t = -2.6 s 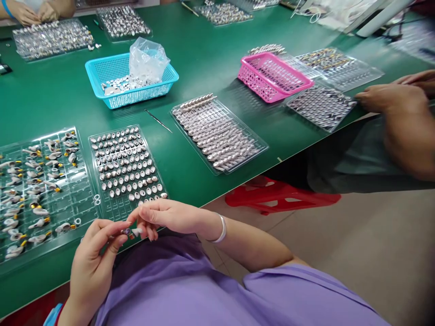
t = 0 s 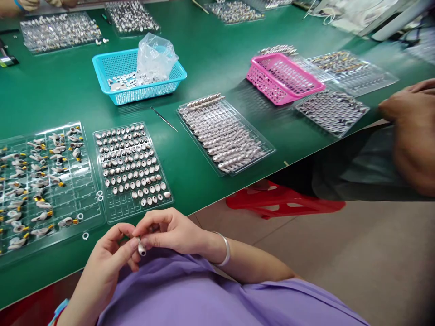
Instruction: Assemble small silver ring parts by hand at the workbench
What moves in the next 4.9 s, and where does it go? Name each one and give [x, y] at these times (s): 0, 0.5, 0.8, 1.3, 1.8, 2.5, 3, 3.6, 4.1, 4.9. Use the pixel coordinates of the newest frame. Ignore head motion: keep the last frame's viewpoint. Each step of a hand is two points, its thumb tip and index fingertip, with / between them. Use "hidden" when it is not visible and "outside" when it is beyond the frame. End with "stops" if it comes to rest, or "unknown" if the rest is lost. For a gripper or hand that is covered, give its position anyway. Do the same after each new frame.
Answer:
left hand: [142, 239]/[139, 238] [143, 246]/[142, 240] [143, 249]/[146, 244] [141, 247]/[145, 242] [143, 251]/[143, 239] [138, 247]/[136, 240] [135, 247]/[139, 242] [136, 249]/[143, 243] [138, 251]/[142, 244] [140, 251]/[138, 242]
right hand: [142, 244]/[137, 235] [146, 252]/[150, 241] [148, 247]/[146, 248] [150, 246]/[144, 244] [149, 244]/[143, 237] [147, 241]/[145, 247] [141, 247]/[148, 229] [148, 253]/[148, 241] [145, 245]/[142, 238] [144, 245]/[143, 241]

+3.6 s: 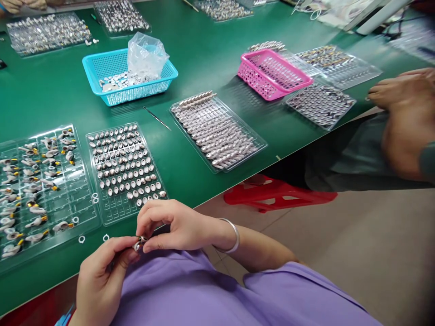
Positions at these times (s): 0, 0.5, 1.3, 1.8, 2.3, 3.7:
left hand: [132, 251]/[138, 245] [134, 253]/[137, 245] [135, 253]/[134, 244] [135, 252]/[131, 240] [133, 252]/[131, 246] [134, 254]/[138, 277]
right hand: [143, 255]/[142, 242] [140, 246]/[137, 240] [139, 246]/[137, 243] [141, 246]/[135, 243] [139, 250]/[134, 247] [143, 246]/[138, 255]

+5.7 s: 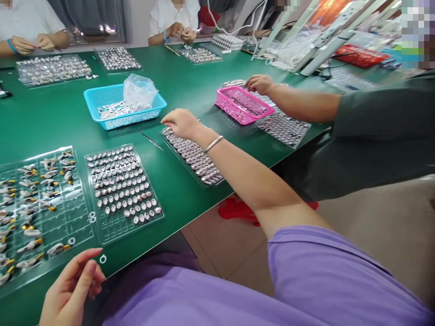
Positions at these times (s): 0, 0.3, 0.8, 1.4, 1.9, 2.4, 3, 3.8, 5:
small penguin figurine: [58, 248] [58, 248] [54, 254] [47, 262] [104, 270] [132, 276] [143, 272] [161, 221] [153, 238]
white oval cap: [136, 219] [136, 219] [136, 219] [136, 219] [136, 219] [136, 219] [136, 219] [137, 220] [134, 246]
small white ring: hidden hidden hidden hidden [91, 281] [127, 294] [136, 288] [87, 256] [87, 256]
right hand: [165, 126]/[160, 127] [104, 208]/[100, 213] [51, 257]/[53, 259] [49, 272]/[46, 268] [103, 277]/[103, 279] [128, 295]/[131, 284] [138, 290]/[141, 282] [157, 222]/[160, 224] [149, 246]/[151, 247]

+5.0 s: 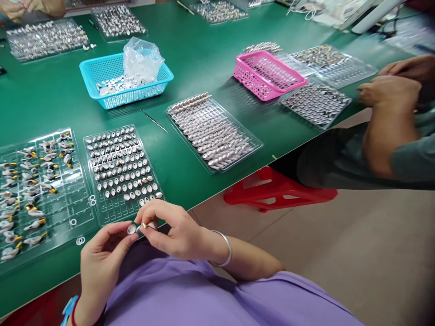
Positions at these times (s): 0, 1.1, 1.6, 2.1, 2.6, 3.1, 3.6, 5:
small penguin figurine: [148, 225] [141, 228] [140, 228] [140, 228] [139, 230] [136, 227] [134, 227] [130, 231]
white oval cap: [131, 229] [132, 233] [132, 234] [131, 235] [130, 236] [128, 239] stops
left hand: [137, 235]/[131, 226] [135, 238]/[132, 231] [133, 239]/[130, 231] [131, 239]/[130, 232] [130, 240]/[130, 233] [127, 242]/[127, 237] [129, 238]/[128, 231] [125, 241]/[122, 240]
right hand: [144, 232]/[146, 233] [137, 233]/[141, 235] [136, 233]/[141, 235] [135, 234]/[141, 236] [136, 235]/[140, 238] [128, 239]/[133, 232] [126, 239]/[130, 237] [132, 244]/[130, 227]

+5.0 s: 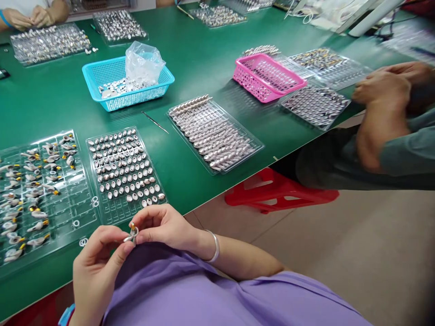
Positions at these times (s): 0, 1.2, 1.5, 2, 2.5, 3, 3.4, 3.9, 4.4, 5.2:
small penguin figurine: [134, 232] [130, 239] [130, 240] [136, 238] [137, 238] [136, 239] [137, 238] [138, 239] [137, 240] [132, 240]
white oval cap: [128, 239] [144, 237] [144, 238] [145, 240] [144, 242] [142, 242] hidden hidden hidden hidden
left hand: [129, 242]/[126, 241] [127, 244]/[123, 240] [128, 243]/[126, 239] [133, 242]/[129, 242] [134, 241]/[133, 244] [133, 246]/[132, 236] [137, 248]/[135, 238] [137, 250]/[136, 243] [139, 246]/[133, 242] [134, 247]/[132, 241]
right hand: [136, 245]/[134, 227] [142, 247]/[144, 236] [141, 247]/[143, 237] [141, 247]/[144, 242] [141, 247]/[143, 244] [138, 243]/[142, 245] [139, 245]/[138, 239] [141, 244]/[139, 243] [148, 242]/[142, 252] [145, 238]/[136, 238]

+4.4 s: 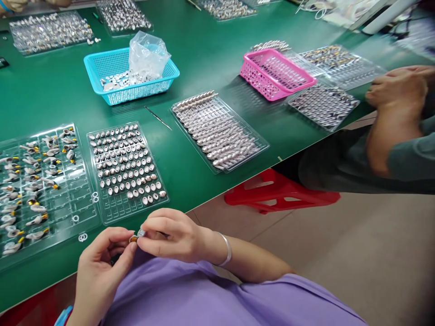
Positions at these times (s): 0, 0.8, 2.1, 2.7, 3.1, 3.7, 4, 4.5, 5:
small penguin figurine: [137, 236] [132, 236] [136, 246] [137, 250] stops
left hand: [139, 243]/[133, 238] [134, 244]/[131, 238] [135, 243]/[143, 264] [135, 248]/[135, 274] [136, 251]/[137, 276] [138, 254]/[142, 280] [137, 254]/[136, 285] [135, 252]/[136, 283] [137, 255]/[139, 284]
right hand: [148, 240]/[141, 249] [146, 235]/[135, 235] [142, 244]/[137, 244] [142, 246]/[138, 248] [144, 248]/[141, 251] [146, 247]/[144, 256] [146, 248]/[143, 256] [144, 253]/[140, 256] [145, 251]/[142, 259]

